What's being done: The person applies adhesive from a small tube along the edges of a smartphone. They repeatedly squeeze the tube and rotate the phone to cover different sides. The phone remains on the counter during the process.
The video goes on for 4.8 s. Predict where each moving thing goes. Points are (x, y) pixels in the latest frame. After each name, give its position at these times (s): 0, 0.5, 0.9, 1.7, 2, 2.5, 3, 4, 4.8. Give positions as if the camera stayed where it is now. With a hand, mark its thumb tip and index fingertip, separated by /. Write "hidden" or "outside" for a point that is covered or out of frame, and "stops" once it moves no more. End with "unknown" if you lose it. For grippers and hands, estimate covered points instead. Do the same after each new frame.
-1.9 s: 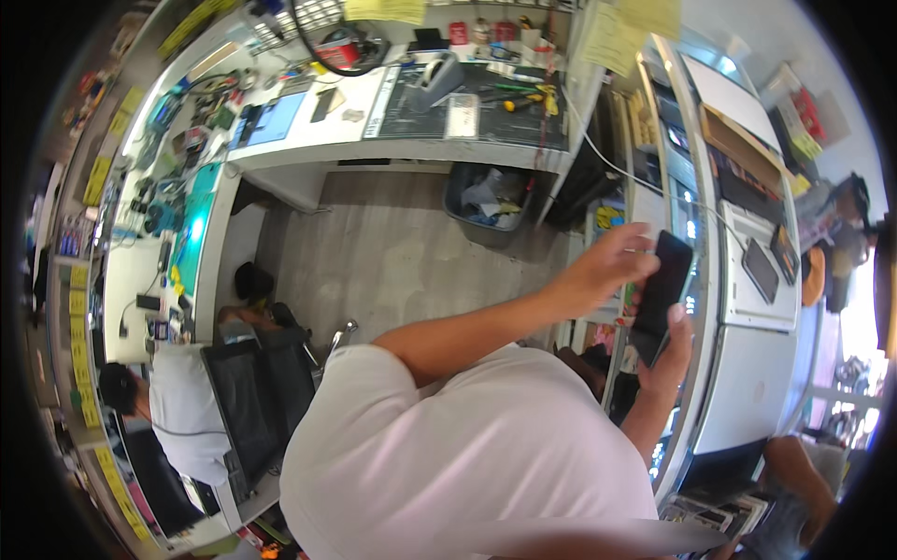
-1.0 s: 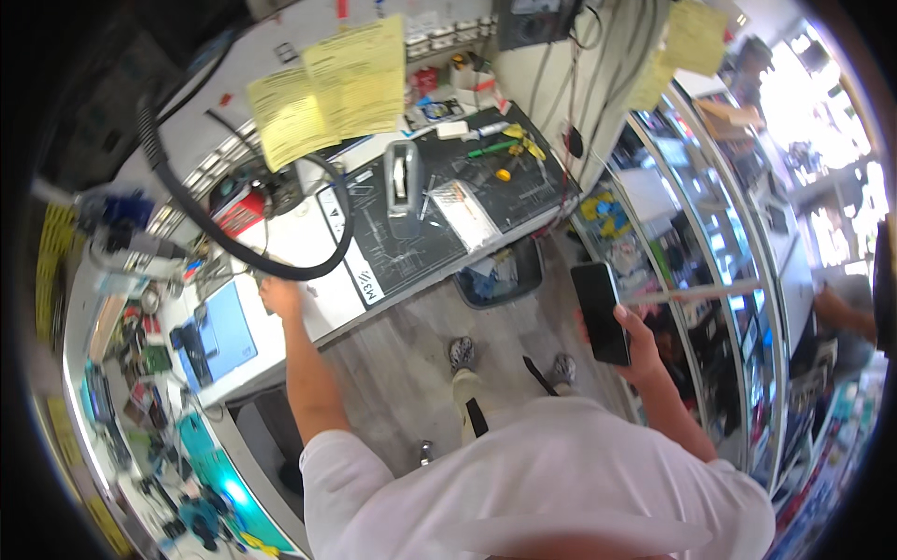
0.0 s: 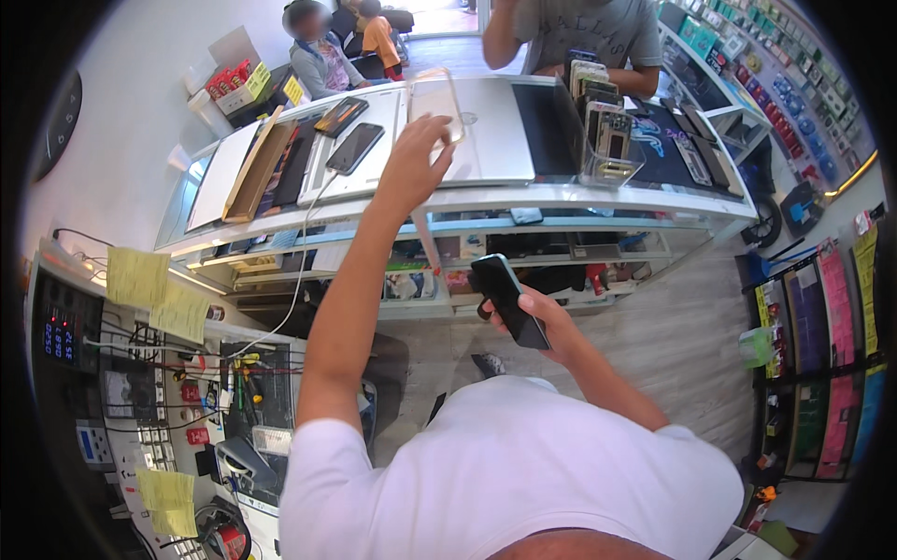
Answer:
black smartphone with teal frame: (509, 300) (470, 266) (357, 295) (384, 289) (464, 175) (482, 140) (479, 134) stops
white and red adhesive tube: hidden hidden hidden hidden hidden (267, 462) (404, 199) (447, 150) (449, 139)
left hand: (448, 149)/(445, 138) (286, 342)/(289, 340) (233, 371)/(228, 362) (225, 355)/(227, 354) (235, 376)/(246, 376) (293, 453)/(288, 458) (382, 218)/(384, 222) (463, 158)/(463, 149) (449, 120)/(472, 158)
right hand: (523, 297)/(492, 289) (496, 245)/(457, 255) (374, 272)/(357, 282) (415, 273)/(385, 272) (488, 154)/(451, 159) (486, 126)/(489, 127) (456, 129)/(446, 131) (475, 128)/(470, 117) (475, 118)/(469, 113)

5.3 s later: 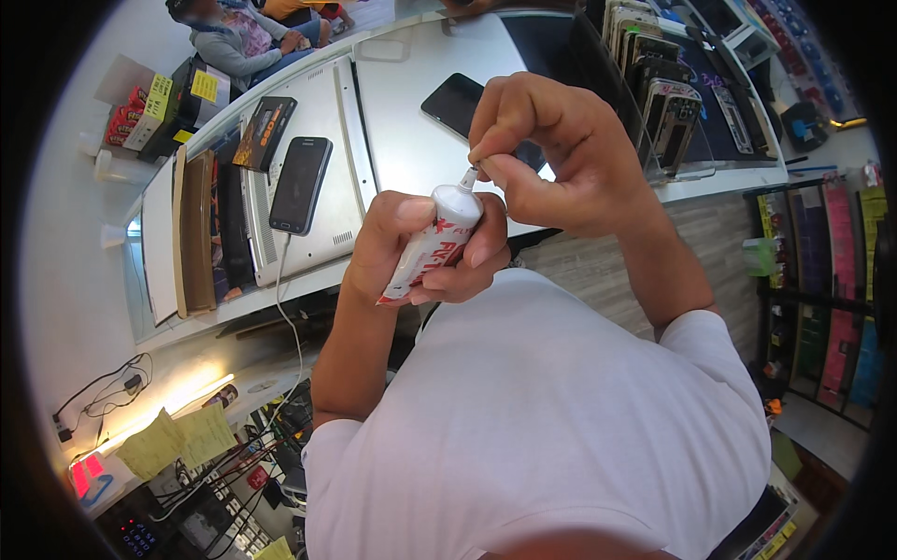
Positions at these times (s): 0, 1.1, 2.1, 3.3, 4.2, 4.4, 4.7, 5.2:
white and red adhesive tube: (435, 242) (439, 253) (671, 296) (747, 309) (743, 310) (679, 299) (585, 290) (659, 262)
left hand: (412, 190)/(470, 261) (469, 273)/(461, 222) (640, 313)/(638, 269) (721, 318)/(714, 279) (715, 320)/(695, 297) (660, 291)/(638, 276) (560, 257)/(558, 257) (630, 254)/(612, 218)
right hand: (491, 177)/(494, 168) (508, 235)/(488, 219) (688, 289)/(688, 281) (746, 296)/(761, 297) (770, 295)/(759, 298) (697, 275)/(696, 273) (663, 316)/(662, 328) (615, 273)/(590, 241)

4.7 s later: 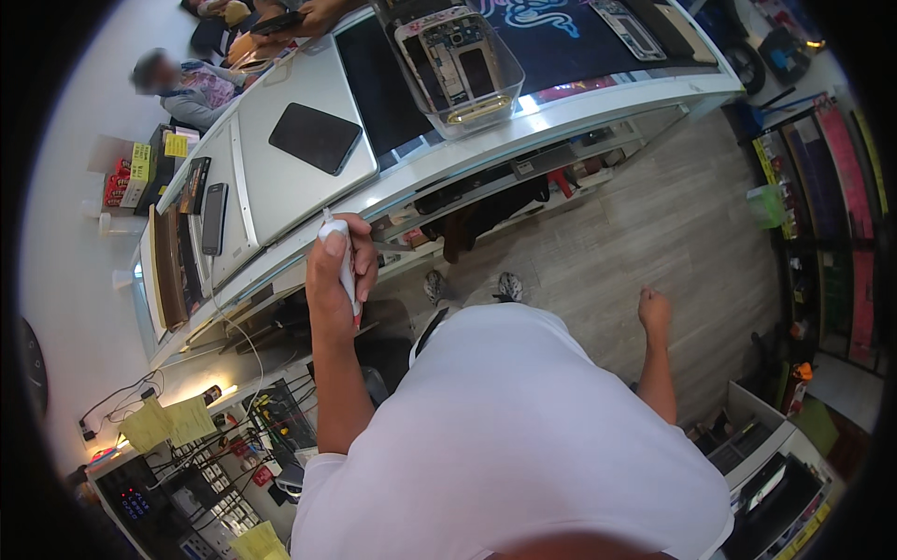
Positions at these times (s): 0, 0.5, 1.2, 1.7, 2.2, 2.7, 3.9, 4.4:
black smartphone with teal frame: (315, 137) (315, 137) (315, 137) (310, 139) (240, 130) (238, 122) stops
white and red adhesive tube: (341, 259) (416, 209) (328, 118) (339, 75) stops
left hand: (331, 234)/(366, 234) (374, 211)/(392, 181) (277, 184)/(278, 163) (267, 178)/(274, 164) (233, 121)/(234, 109) (250, 138)/(219, 107) (248, 151)/(221, 114) (261, 151)/(226, 125)
right hand: (636, 284)/(640, 298) (415, 236)/(405, 210) (347, 121)/(353, 99) (323, 181)/(337, 104) (262, 151)/(246, 117) (256, 160)/(257, 90) (268, 161)/(246, 95) (265, 160)/(253, 92)

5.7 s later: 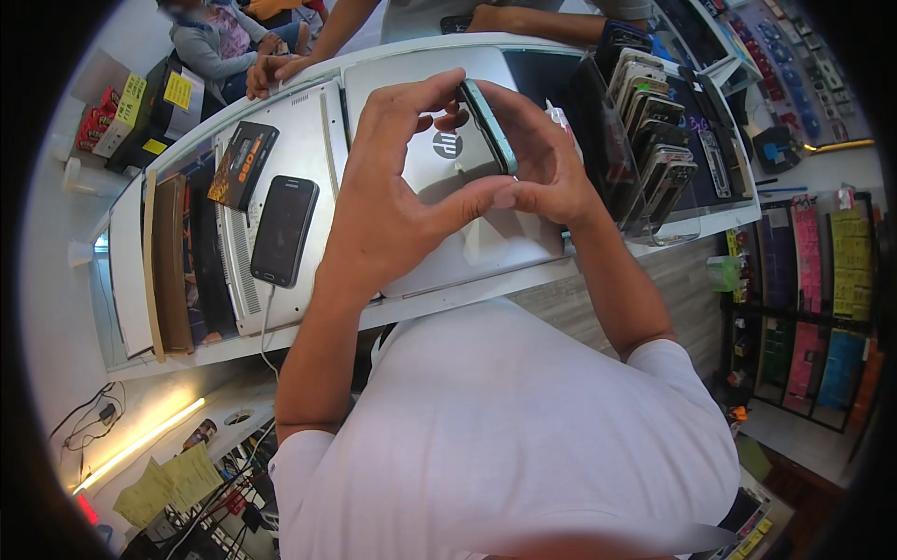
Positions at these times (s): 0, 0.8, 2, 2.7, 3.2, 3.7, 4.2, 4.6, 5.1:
black smartphone with teal frame: (488, 130) (476, 121) (456, 134) (466, 144) (476, 161) (482, 156) (489, 154) (469, 143) (467, 131)
left hand: (503, 191)/(458, 76) (491, 186)/(439, 66) (464, 205)/(419, 92) (463, 216)/(428, 96) (463, 231)/(444, 107) (477, 222)/(460, 100) (485, 207)/(461, 94) (484, 206)/(445, 91) (453, 187)/(426, 89)
right hand: (494, 209)/(465, 84) (486, 193)/(464, 73) (465, 208)/(457, 68) (482, 223)/(464, 76) (497, 228)/(480, 85) (500, 219)/(480, 128) (514, 216)/(532, 190) (537, 233)/(561, 225) (519, 220)/(494, 66)

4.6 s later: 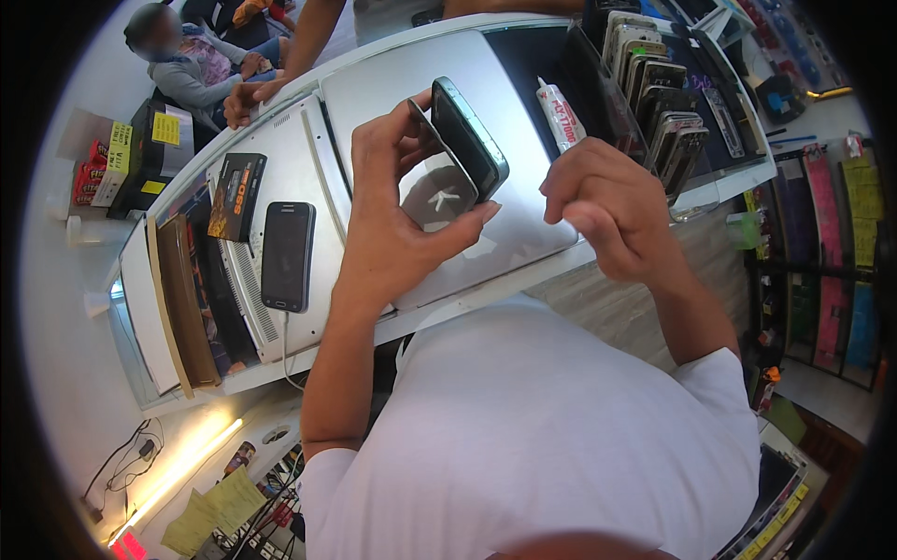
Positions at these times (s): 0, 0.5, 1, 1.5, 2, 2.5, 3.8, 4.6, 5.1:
black smartphone with teal frame: (460, 147) (451, 137) (452, 135) (399, 122) (400, 103) (401, 137) (431, 136) (392, 151) (463, 140)
left hand: (486, 211)/(423, 95) (451, 194)/(403, 96) (462, 184)/(404, 96) (410, 116)/(371, 94) (458, 134)/(367, 94) (452, 162)/(370, 97) (423, 140)/(377, 88) (433, 202)/(364, 119) (497, 221)/(431, 98)
right hand: (544, 237)/(570, 224) (518, 235)/(463, 64) (511, 224)/(478, 49) (463, 190)/(443, 142) (452, 185)/(450, 156) (446, 222)/(431, 133) (442, 198)/(417, 103) (444, 234)/(416, 116) (483, 256)/(444, 125)

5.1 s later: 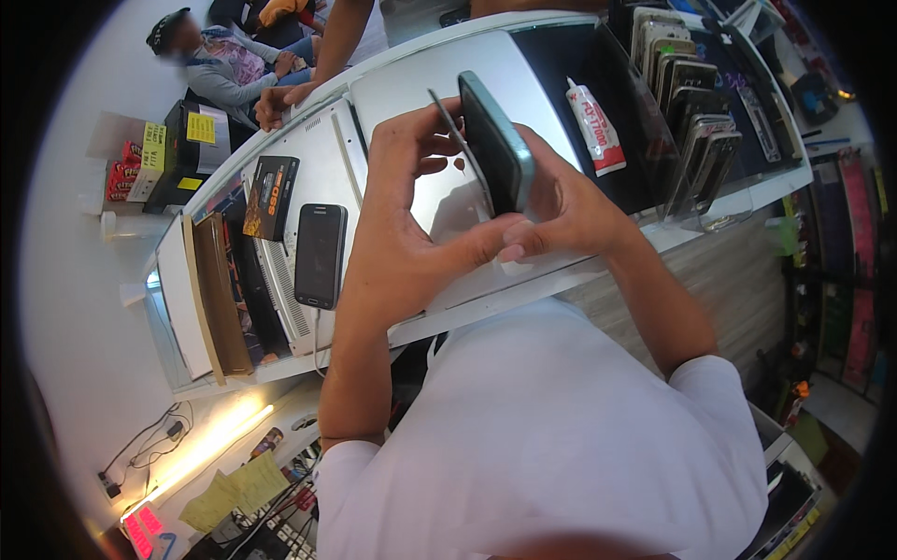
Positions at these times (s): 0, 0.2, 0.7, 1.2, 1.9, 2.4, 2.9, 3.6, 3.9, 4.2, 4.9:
black smartphone with teal frame: (486, 147) (529, 137) (484, 139) (514, 133) (514, 132) (501, 144) (485, 147) (513, 128) (510, 123) stops
left hand: (519, 230)/(452, 106) (546, 226)/(469, 95) (512, 174)/(433, 102) (553, 177)/(461, 107) (550, 172)/(450, 102) (546, 177)/(455, 109) (542, 168)/(458, 107) (559, 159)/(451, 95) stops
right hand: (506, 263)/(470, 130) (530, 261)/(490, 131) (516, 191)/(476, 119) (565, 161)/(510, 168) (573, 158)/(505, 155) (556, 166)/(490, 148) (537, 162)/(472, 158) (561, 150)/(508, 126) (564, 145)/(519, 135) (562, 148)/(511, 128) (559, 147)/(509, 139)

